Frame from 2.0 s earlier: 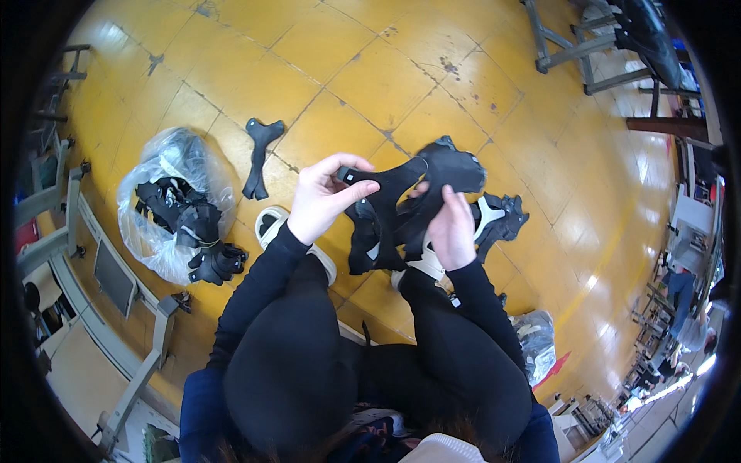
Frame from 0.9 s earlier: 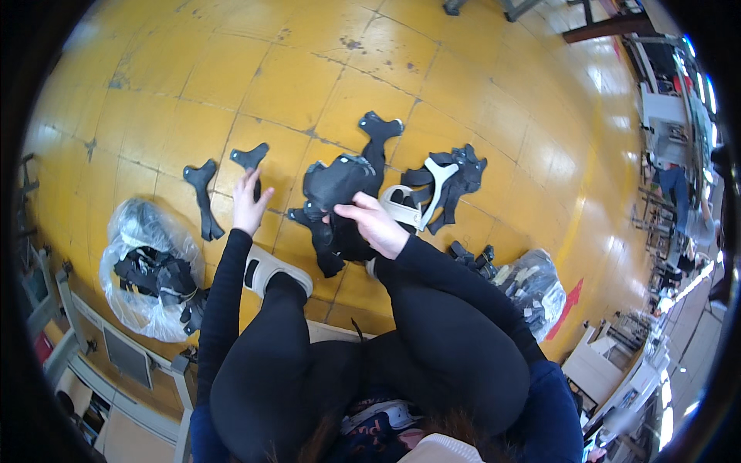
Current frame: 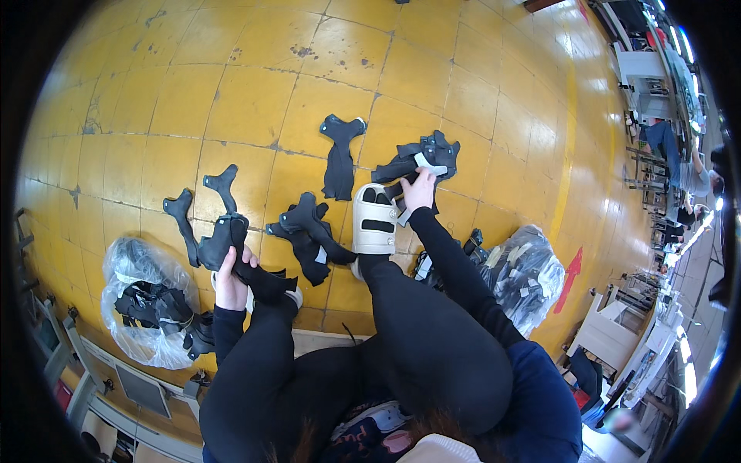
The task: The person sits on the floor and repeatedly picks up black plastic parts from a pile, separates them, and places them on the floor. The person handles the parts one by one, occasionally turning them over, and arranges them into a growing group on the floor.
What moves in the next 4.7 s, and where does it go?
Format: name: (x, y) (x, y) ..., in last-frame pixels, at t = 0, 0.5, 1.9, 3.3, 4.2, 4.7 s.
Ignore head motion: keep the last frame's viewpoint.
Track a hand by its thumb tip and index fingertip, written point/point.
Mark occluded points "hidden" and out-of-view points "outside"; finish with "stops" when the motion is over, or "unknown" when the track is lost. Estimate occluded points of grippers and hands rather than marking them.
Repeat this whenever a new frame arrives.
stack of black Y-shaped pieces: (237, 255) (256, 237) (203, 234) (262, 231) (265, 232) (278, 237)
black Y-shaped piece with white backing: (424, 176) (425, 182) (262, 247) (255, 173) stops
black Y-shaped piece: hidden hidden hidden hidden (298, 181) (279, 187)
left hand: (230, 247)/(242, 237) (252, 243)/(265, 218) (199, 228)/(202, 219) (262, 232)/(255, 209) (269, 242)/(276, 211) (278, 247)/(296, 231)
right hand: (401, 181)/(417, 170) (430, 179)/(434, 178) (303, 239)/(294, 233) (291, 202)/(284, 192) (311, 175)/(309, 167) (309, 195)/(297, 196)

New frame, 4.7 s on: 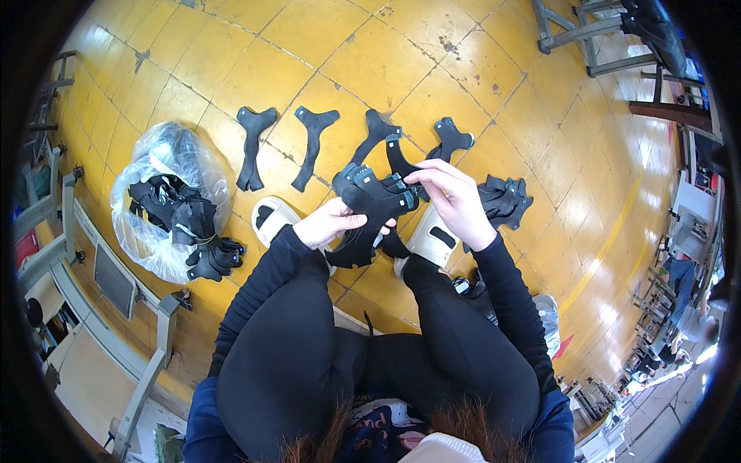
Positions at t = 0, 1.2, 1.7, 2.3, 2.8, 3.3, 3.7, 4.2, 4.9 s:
stack of black Y-shaped pieces: (370, 206) (366, 201) (363, 202) (358, 187) (357, 189) (337, 169) (350, 198) (357, 209) (319, 163)
black Y-shaped piece: (401, 162) (386, 174) (387, 183) (426, 161) (422, 159) (401, 177) (416, 160) (407, 166) hidden
left hand: (370, 216)/(388, 209) (366, 208)/(378, 194) (370, 211)/(375, 185) (361, 197)/(366, 178) (356, 195)/(365, 181) (340, 175)/(353, 166) (348, 213)/(363, 168) (364, 228)/(365, 217) (327, 186)/(325, 177)
right hand: (425, 185)/(414, 180) (394, 209)/(397, 189) (396, 210)/(406, 205) (441, 176)/(449, 176) (435, 173)/(429, 167) (430, 176)/(440, 177) (434, 172)/(443, 162) (438, 165)/(442, 145) (409, 190)/(403, 182)

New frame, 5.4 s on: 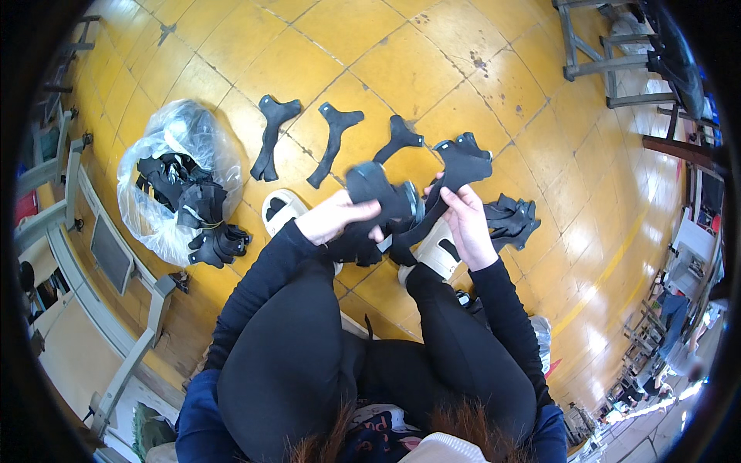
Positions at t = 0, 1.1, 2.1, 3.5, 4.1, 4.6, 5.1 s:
stack of black Y-shaped pieces: (377, 204) (378, 193) (379, 190) (384, 199) (348, 170) (372, 189) (313, 123)
black Y-shaped piece: (449, 185) (392, 197) (401, 225) (453, 175) (416, 165) (379, 187) (339, 121)
left hand: (377, 207)/(389, 210) (384, 204)/(387, 176) (380, 214)/(386, 178) (388, 219)/(395, 202) (365, 184)/(365, 158) (383, 205)/(386, 178) (329, 127)/(328, 112)
right hand: (445, 190)/(438, 178) (427, 206)/(433, 184) (418, 230)/(414, 223) (477, 197)/(484, 173) (476, 181)/(484, 157) (421, 206)/(410, 185) (417, 211)/(405, 204)

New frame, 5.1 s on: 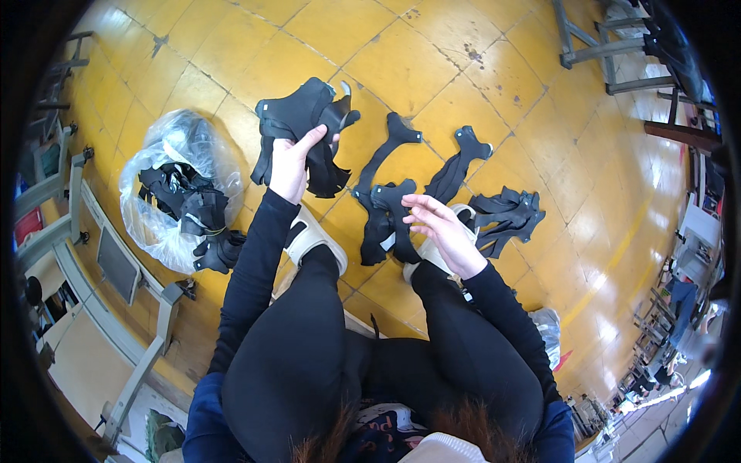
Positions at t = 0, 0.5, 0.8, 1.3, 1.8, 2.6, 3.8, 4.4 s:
stack of black Y-shaped pieces: (307, 125) (288, 175) (289, 174) (276, 179) (301, 185) (312, 191) (175, 216) (276, 204)
black Y-shaped piece: (333, 122) (339, 138) (339, 138) (341, 147) (330, 149) (300, 156) stops
clear plastic bag of black parts: (181, 191) (181, 191) (181, 191) (181, 191) (181, 191) (181, 191) (151, 201) (147, 212)
left hand: (323, 128)/(322, 114) (299, 170)/(294, 162) (303, 172)/(296, 164) (287, 181)/(288, 174) (312, 203)/(319, 173) (329, 202)/(330, 189) (176, 209)/(171, 216) (290, 199)/(304, 197)
right hand: (417, 208)/(405, 202) (424, 205)/(411, 199) (401, 210)/(395, 199) (367, 162)/(340, 146) (326, 171)/(303, 149) (344, 197)/(338, 189) (364, 188)/(356, 166) (334, 193)/(325, 188)

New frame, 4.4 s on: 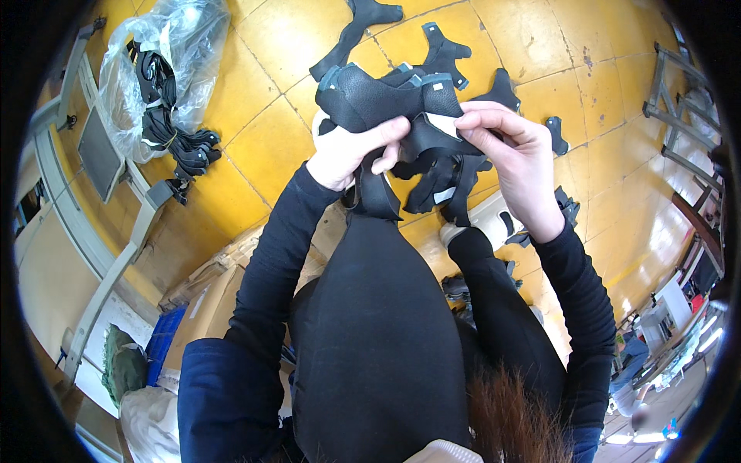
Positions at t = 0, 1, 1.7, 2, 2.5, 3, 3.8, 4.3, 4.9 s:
stack of black Y-shaped pieces: (370, 113) (251, 91) (381, 119) (381, 115) (384, 117) (380, 100) (396, 114) (393, 105) (363, 105)
black Y-shaped piece: (435, 130) (289, 101) stops
black Y-shaped piece: hidden hidden (400, 124) (405, 125) (415, 130) (362, 206) (406, 142) (409, 151) (436, 132)
left hand: (398, 116)/(408, 119) (267, 77)/(272, 72) (359, 98)/(409, 122) (382, 115)/(411, 137) (374, 85)/(417, 92) (374, 82)/(411, 94) (387, 149)/(401, 121) (419, 132)/(432, 110) (401, 149)/(402, 113)
right hand: (466, 134)/(458, 123) (472, 132)/(460, 122) (455, 143)/(452, 109) (443, 154)/(442, 118) (442, 166)/(438, 160) (416, 226)/(417, 223) (441, 160)/(447, 140) (436, 169)/(439, 156) (468, 128)/(470, 114)

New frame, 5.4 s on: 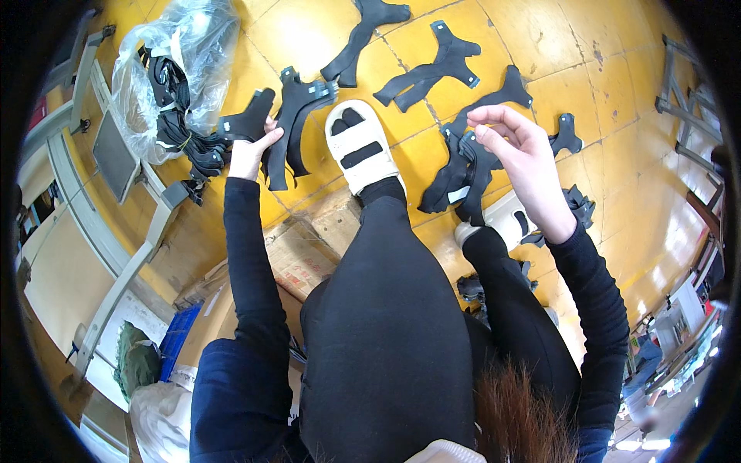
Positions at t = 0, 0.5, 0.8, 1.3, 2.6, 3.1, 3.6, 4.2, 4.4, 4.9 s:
stack of black Y-shaped pieces: (250, 123) (265, 132) (265, 129) (396, 116) (340, 22) (326, 57) (368, 78) hidden hidden hidden
black Y-shaped piece: hidden hidden hidden (408, 124) (359, 40) (372, 31) stops
black Y-shaped piece: hidden hidden hidden hidden hidden hidden hidden (418, 115) (438, 116) (463, 120)
left hand: (280, 132)/(270, 118) (267, 141)/(264, 128) (284, 138)/(267, 128) (398, 106)/(418, 102) (362, 38)/(350, 13) (329, 65)/(321, 58) (380, 85)/(396, 82) (415, 135)/(421, 137) (427, 135)/(435, 136) (322, 110)/(299, 91)
right hand: (480, 132)/(472, 119) (469, 148)/(462, 137) (460, 165)/(452, 159) (460, 137)/(458, 121) (501, 112)/(494, 103) (496, 115)/(490, 109) (483, 119)/(477, 113) (471, 131)/(473, 128) (489, 123)/(494, 122) (489, 133)/(496, 131)

